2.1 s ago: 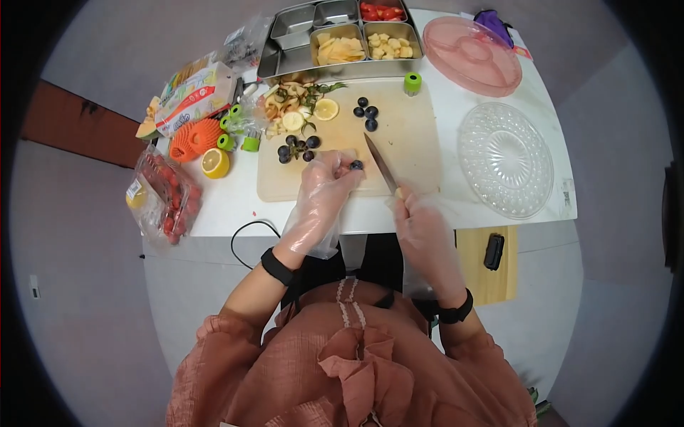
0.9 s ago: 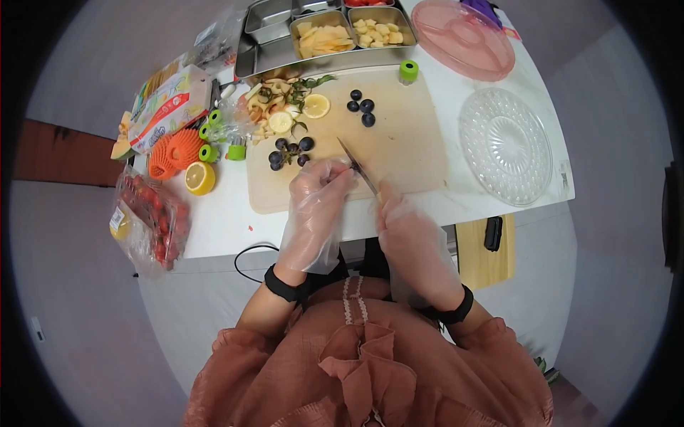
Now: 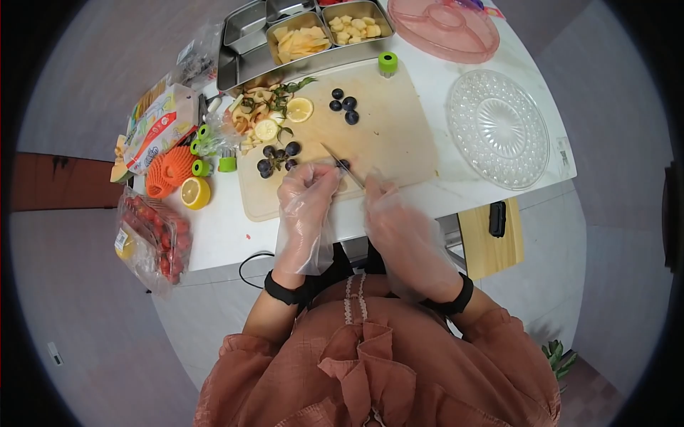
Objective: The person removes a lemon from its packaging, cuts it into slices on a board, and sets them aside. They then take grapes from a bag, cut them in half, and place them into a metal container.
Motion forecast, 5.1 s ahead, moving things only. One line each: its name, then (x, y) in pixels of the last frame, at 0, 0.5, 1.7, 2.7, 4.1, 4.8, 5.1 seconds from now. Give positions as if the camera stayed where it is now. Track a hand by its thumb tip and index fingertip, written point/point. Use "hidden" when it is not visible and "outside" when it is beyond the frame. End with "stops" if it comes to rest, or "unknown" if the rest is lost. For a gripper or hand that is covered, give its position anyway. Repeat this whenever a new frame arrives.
kitchen knife with pale handle: (352, 175) (356, 178) (379, 163) (393, 145) (397, 144) (397, 141) (399, 139)
dark purple grape: (343, 164) (344, 165) (353, 172) (359, 172) hidden hidden hidden
left hand: (336, 171)/(334, 175) (336, 172)/(335, 178) (346, 184)/(328, 163) (359, 178)/(359, 161) (283, 9)/(280, 12) (315, 58)/(314, 55) (280, 37)/(288, 38)
right hand: (372, 209)/(376, 189) (378, 216)/(378, 196) (395, 199)/(401, 183) (407, 176)/(410, 154) (409, 172)/(411, 154) (411, 170)/(413, 152) (410, 169)/(414, 160)

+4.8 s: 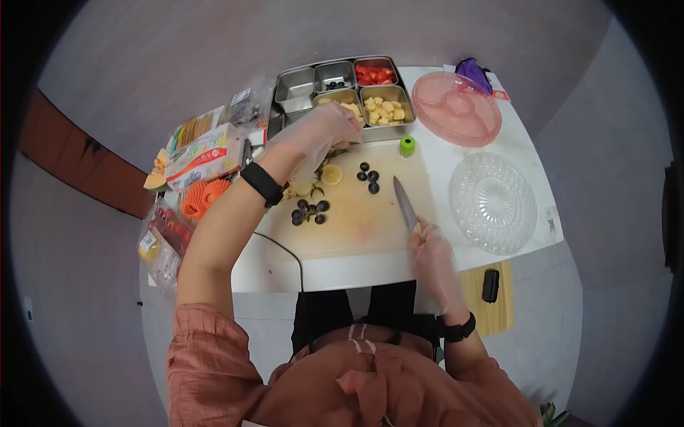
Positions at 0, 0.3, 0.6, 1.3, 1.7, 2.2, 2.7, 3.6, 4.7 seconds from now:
kitchen knife with pale handle: (407, 210) (409, 209) (409, 211) (407, 210) (407, 209) (408, 210) (383, 230) (378, 228) (374, 228)
dark purple grape: (361, 176) (361, 176) (361, 176) (361, 176) (359, 176) (352, 216) (368, 221) stops
left hand: (351, 133)/(350, 130) (337, 119)/(341, 119) (301, 166)/(304, 164) (361, 184)/(360, 175) (363, 186)/(362, 176) (349, 223)/(348, 208) (370, 229)/(365, 215) (361, 229)/(357, 215) (359, 228)/(352, 212)
right hand: (416, 235)/(419, 220) (415, 234)/(419, 227) (416, 234)/(420, 220) (415, 236)/(418, 221) (415, 236)/(419, 223) (414, 235)/(418, 224) (390, 252)/(393, 244) (386, 255)/(390, 235) (381, 254)/(390, 237)

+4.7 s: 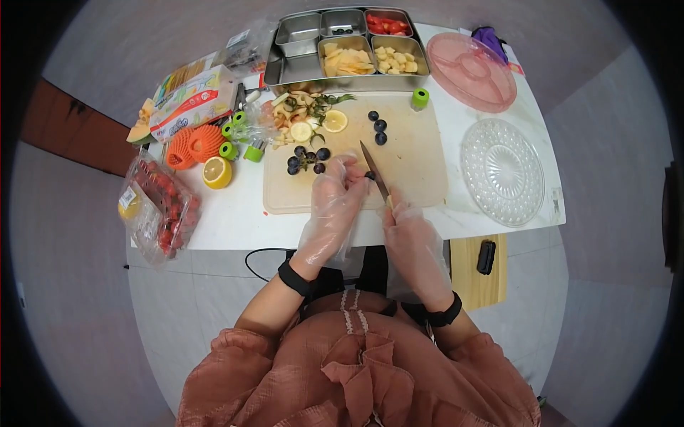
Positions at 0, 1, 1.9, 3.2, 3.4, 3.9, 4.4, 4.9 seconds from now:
dark purple grape: (370, 175) (371, 174) (369, 173) (371, 175) (372, 168) (367, 168) (365, 162) (363, 159)
left hand: (363, 181)/(355, 163) (362, 178)/(353, 160) (363, 176)/(354, 159) (360, 176)/(352, 159) (364, 176)/(352, 158) (366, 177)/(353, 154) (359, 171)/(345, 151) (359, 162)/(356, 151)
right hand: (386, 212)/(397, 194) (385, 211)/(396, 190) (388, 219)/(390, 203) (392, 228)/(394, 212) (394, 221)/(397, 201) (387, 219)/(393, 195) (385, 216)/(393, 187) (394, 210)/(399, 178)

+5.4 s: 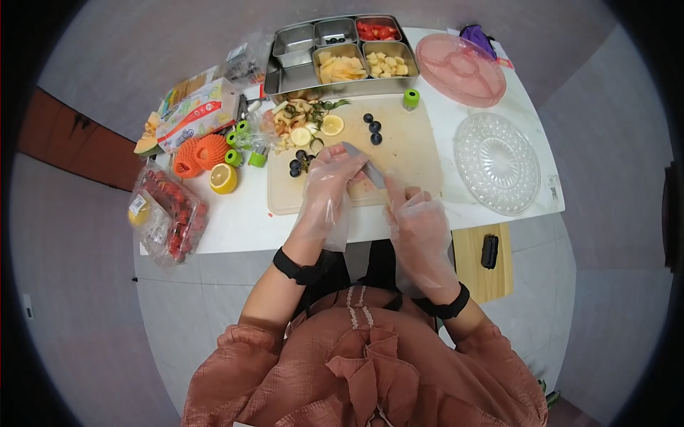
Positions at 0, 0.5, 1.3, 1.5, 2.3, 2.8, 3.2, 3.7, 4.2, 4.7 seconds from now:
kitchen knife with pale handle: (373, 174) (406, 156) (416, 153) (418, 152) (430, 152) (429, 152) (424, 153) (379, 169) (373, 170) (370, 169)
dark purple grape: (376, 139) (376, 139) (376, 139) (376, 139) (376, 139) (378, 140) (366, 171) stops
left hand: (359, 154)/(353, 150) (331, 111)/(325, 108) (325, 32)/(330, 33) (324, 35)/(325, 31) (366, 125)/(366, 117) (368, 146)/(383, 134) (372, 178)/(367, 164) (363, 180)/(361, 168) (361, 174)/(357, 163) (360, 176)/(354, 165)
right hand: (401, 208)/(394, 177) (415, 196)/(423, 164) (412, 188)/(426, 164) (413, 189)/(428, 163) (423, 185)/(434, 162) (421, 183)/(435, 162) (420, 186)/(428, 164) (389, 203)/(394, 179) (384, 206)/(388, 181) (381, 203)/(386, 176)

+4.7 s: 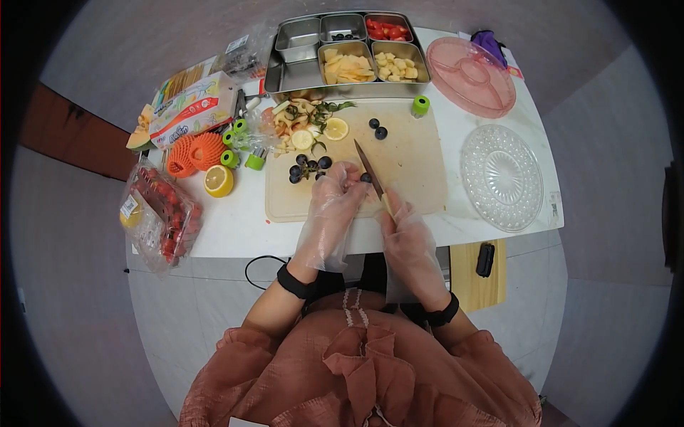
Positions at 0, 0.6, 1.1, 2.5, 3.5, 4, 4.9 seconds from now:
kitchen knife with pale handle: (374, 179) (376, 181) (375, 180) (377, 189) (379, 194) (384, 199) (389, 202)
right hand: (384, 215)/(390, 188) (385, 216)/(390, 191) (383, 216)/(389, 193) (387, 222)/(392, 195) (392, 238)/(397, 209) (398, 237)/(401, 212) (402, 234)/(406, 210)

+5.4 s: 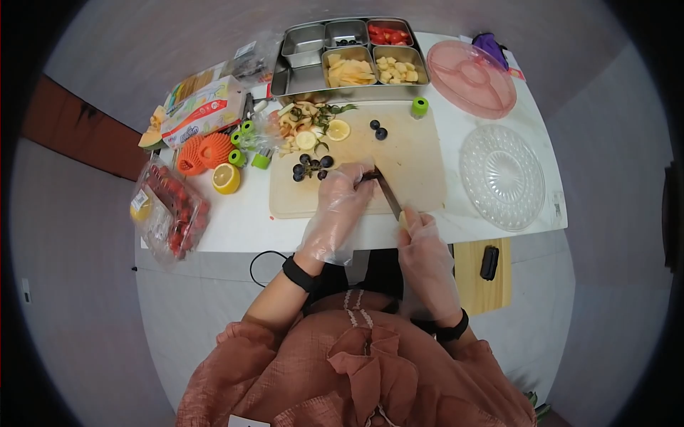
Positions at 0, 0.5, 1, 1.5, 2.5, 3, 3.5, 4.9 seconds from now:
kitchen knife with pale handle: (391, 199) (391, 198) (403, 180) (408, 177) (415, 169) (420, 167) (421, 169) (377, 187)
dark purple grape: (369, 176) (363, 176) (330, 81) hidden hidden hidden hidden hidden
dark purple grape: (375, 125) (375, 125) (375, 125) (375, 125) (375, 125) (375, 125) (372, 129) (368, 178)
left hand: (370, 184)/(368, 169) (366, 183)/(365, 168) (339, 90)/(334, 85) (341, 26)/(332, 30) (365, 120)/(362, 124) (371, 126)/(380, 119) (371, 141)/(372, 131) (362, 186)/(362, 186)
right hand: (403, 234)/(407, 210) (405, 235)/(408, 210) (414, 213)/(416, 192) (414, 204)/(420, 185) (425, 204)/(427, 184) (425, 202)/(428, 185) (424, 204)/(427, 187) (388, 217)/(391, 201)

